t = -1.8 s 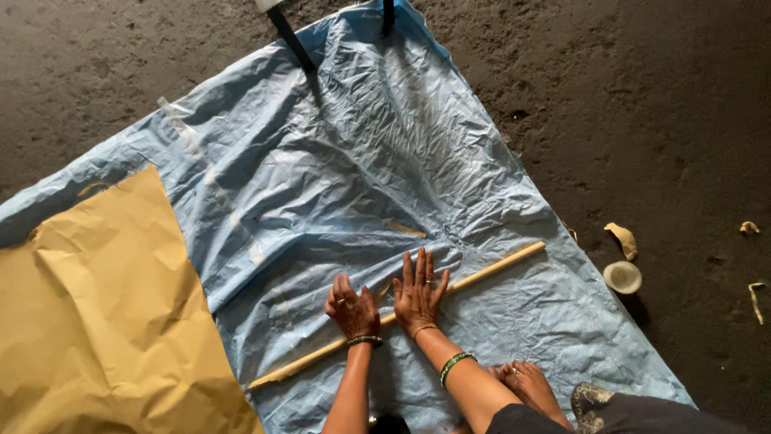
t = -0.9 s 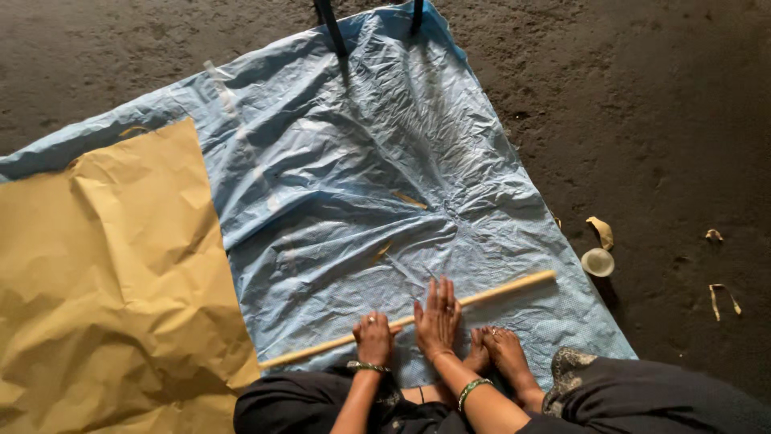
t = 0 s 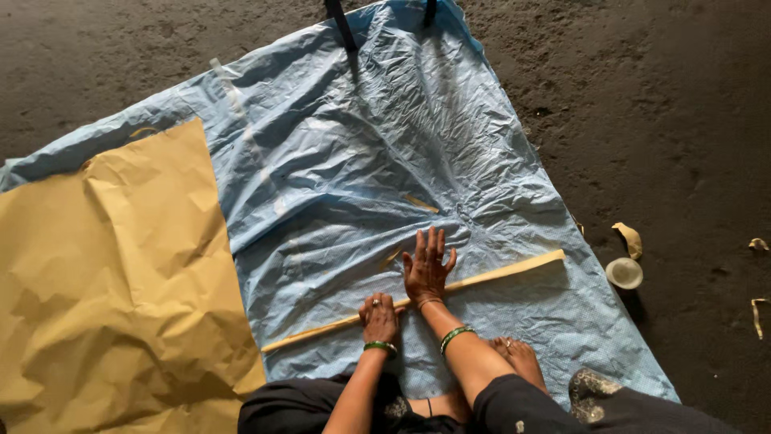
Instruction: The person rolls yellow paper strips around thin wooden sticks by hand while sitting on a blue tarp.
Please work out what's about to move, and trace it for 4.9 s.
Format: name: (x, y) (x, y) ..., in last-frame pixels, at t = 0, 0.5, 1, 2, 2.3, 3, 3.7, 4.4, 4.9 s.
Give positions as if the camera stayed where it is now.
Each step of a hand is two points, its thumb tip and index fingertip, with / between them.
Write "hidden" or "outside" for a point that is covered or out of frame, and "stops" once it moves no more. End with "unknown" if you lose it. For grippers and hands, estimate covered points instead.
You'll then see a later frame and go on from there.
wooden stick wrapped in yellow paper: (414, 300) (405, 321) (406, 304) (426, 297) (425, 279) (423, 321) (421, 291) (410, 335) (426, 301)
left hand: (405, 308)/(389, 298) (392, 329)/(379, 320) (391, 317)/(377, 307) (416, 305)/(398, 298) (415, 289)/(400, 283) (423, 324)/(407, 320) (420, 299)/(409, 293) (423, 332)/(421, 326) (425, 312)/(423, 294)
right hand: (407, 253)/(422, 230) (506, 263)/(536, 252) (487, 224)/(516, 212) (486, 261)/(512, 236) (469, 221)/(490, 196) (524, 269)/(543, 247) (502, 221)/(512, 201) (433, 311)/(452, 288) (431, 262)/(445, 236)

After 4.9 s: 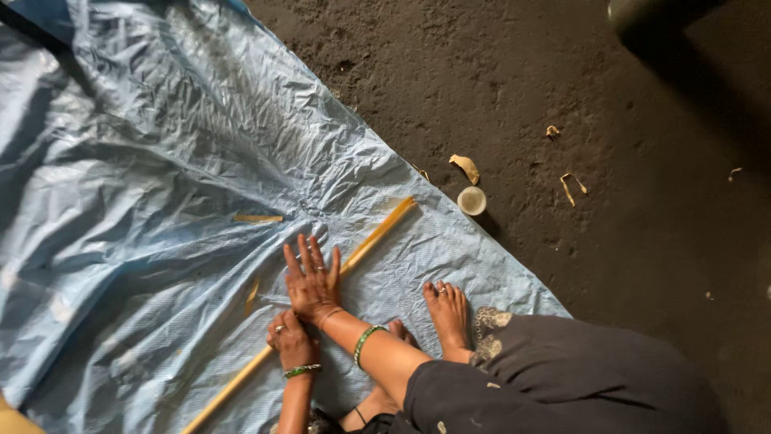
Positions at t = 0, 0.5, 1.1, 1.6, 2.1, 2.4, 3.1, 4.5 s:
wooden stick wrapped in yellow paper: (301, 317) (278, 330) (315, 352) (292, 340) (250, 294) (224, 287) (230, 274) (260, 278)
left hand: (305, 326)/(294, 310) (294, 316)/(285, 303) (293, 356)/(247, 354) (241, 317)/(195, 320) (207, 297)/(157, 298) (171, 272)/(108, 281) (216, 298)/(189, 298) (180, 338)/(131, 349)
right hand: (287, 277)/(288, 244) (268, 266)/(270, 236) (323, 306)/(335, 276) (274, 322)/(278, 290) (193, 279)/(197, 244) (185, 277)/(192, 241) (167, 276)/(167, 242) (171, 313)/(171, 275)

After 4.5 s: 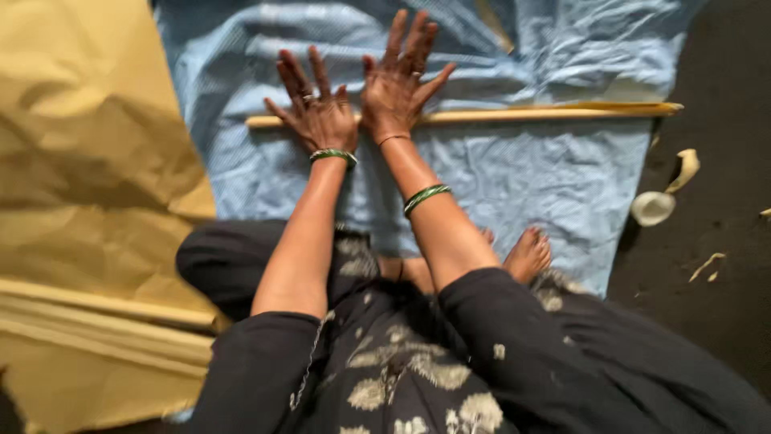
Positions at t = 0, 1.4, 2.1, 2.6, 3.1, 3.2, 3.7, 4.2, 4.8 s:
wooden stick wrapped in yellow paper: (464, 117) (451, 179) (470, 173) (486, 130) (496, 77) (494, 63) (490, 13) (480, 139) (475, 139)
left hand: (344, 94)/(313, 59) (346, 179)/(335, 165) (352, 125)/(328, 92) (360, 78)/(322, 48) outside outside (372, 32)/(365, 14) (370, 138)/(357, 128) (363, 109)/(340, 75)
right hand: (368, 64)/(404, 28) (352, 153)/(382, 120) (371, 148)/(402, 117) (378, 74)/(410, 37) (393, 37)/(434, 3) (394, 27)/outside outside (402, 100)/(441, 73) (386, 83)/(421, 52)

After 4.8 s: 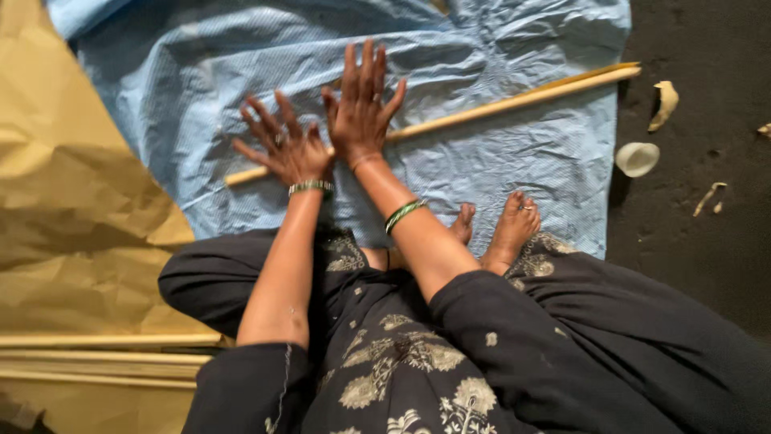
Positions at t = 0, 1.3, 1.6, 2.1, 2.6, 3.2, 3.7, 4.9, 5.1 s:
wooden stick wrapped in yellow paper: (434, 125) (421, 63) (408, 42) (395, 20) (398, 181) (418, 157) (408, 139) (400, 157) (405, 147)
left hand: (314, 121)/(278, 93) (299, 43)/(253, 18) (282, 8)/outside (301, 64)/(291, 55) (333, 192)/(328, 182) (337, 176)/(330, 171) (335, 158)/(322, 150) (334, 178)/(329, 171) (335, 175)/(328, 167)
right hand: (325, 91)/(352, 50) (318, 29)/outside (320, 40)/outside outside (360, 169)/(384, 133) (342, 120)/(362, 80) (425, 120)/(450, 86) (490, 123)/(512, 86) (493, 94)/(518, 55)

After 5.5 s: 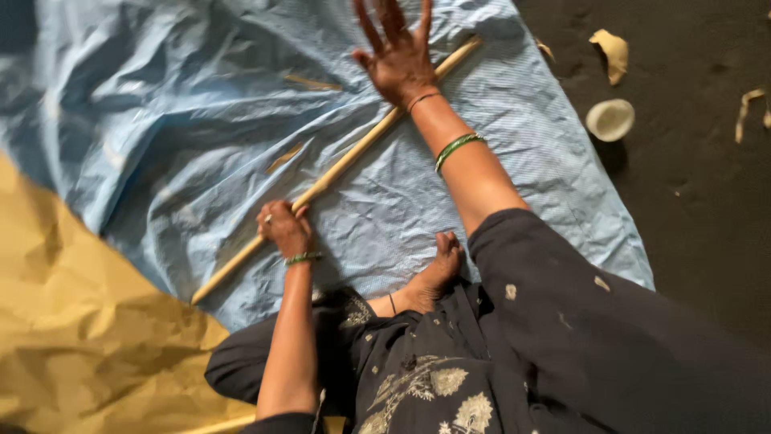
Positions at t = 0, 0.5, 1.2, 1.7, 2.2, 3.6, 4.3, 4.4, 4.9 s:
wooden stick wrapped in yellow paper: (339, 168) (362, 207) (343, 192) (333, 213) (330, 205) (342, 185) stops
left hand: (302, 205)/(289, 204) (324, 237)/(316, 231) (318, 210)/(307, 211) (337, 210)/(321, 214) (338, 204)/(319, 199) (333, 192)/(331, 188) (320, 207)/(316, 198) stops
right hand: (349, 52)/outside (448, 148)/(445, 105) (393, 78)/(399, 31) (488, 116)/(520, 90) (366, 179)/(371, 141) (353, 188)/(349, 186) (371, 180)/(365, 178) (396, 165)/(390, 162) (453, 131)/(453, 127)

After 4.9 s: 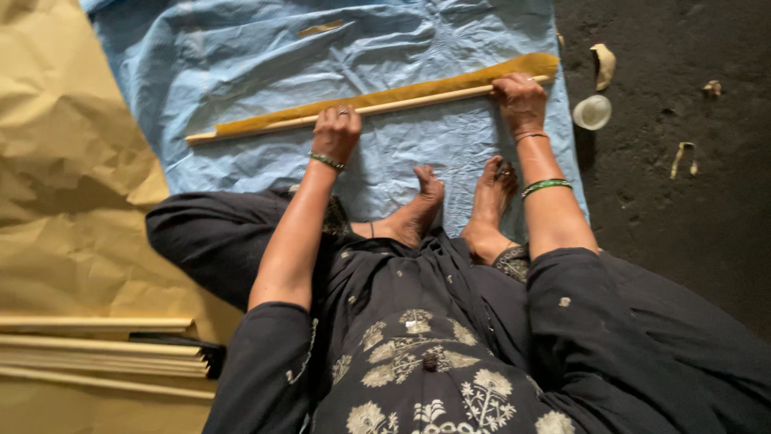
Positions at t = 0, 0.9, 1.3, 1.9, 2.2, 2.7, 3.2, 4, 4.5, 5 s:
small translucent plastic cup: (592, 112) (592, 112) (592, 112) (592, 112) (592, 112) (592, 112) (592, 112) (621, 106) (615, 109) (614, 106)
left hand: (349, 117)/(348, 109) (348, 125)/(344, 108) (370, 108)/(368, 93) (369, 127)/(377, 119) (340, 157)/(327, 115) (341, 135)/(345, 106) (349, 136)/(351, 111) (365, 181)/(362, 108) stops
right hand: (494, 91)/(496, 87) (368, 116)/(367, 118) (365, 114)/(365, 112) (370, 119)/(365, 106) (366, 115)/(365, 117) (359, 112)/(358, 114) (510, 70)/(521, 52) (589, 124)/(619, 101) (587, 122)/(610, 109) (588, 118)/(616, 102)

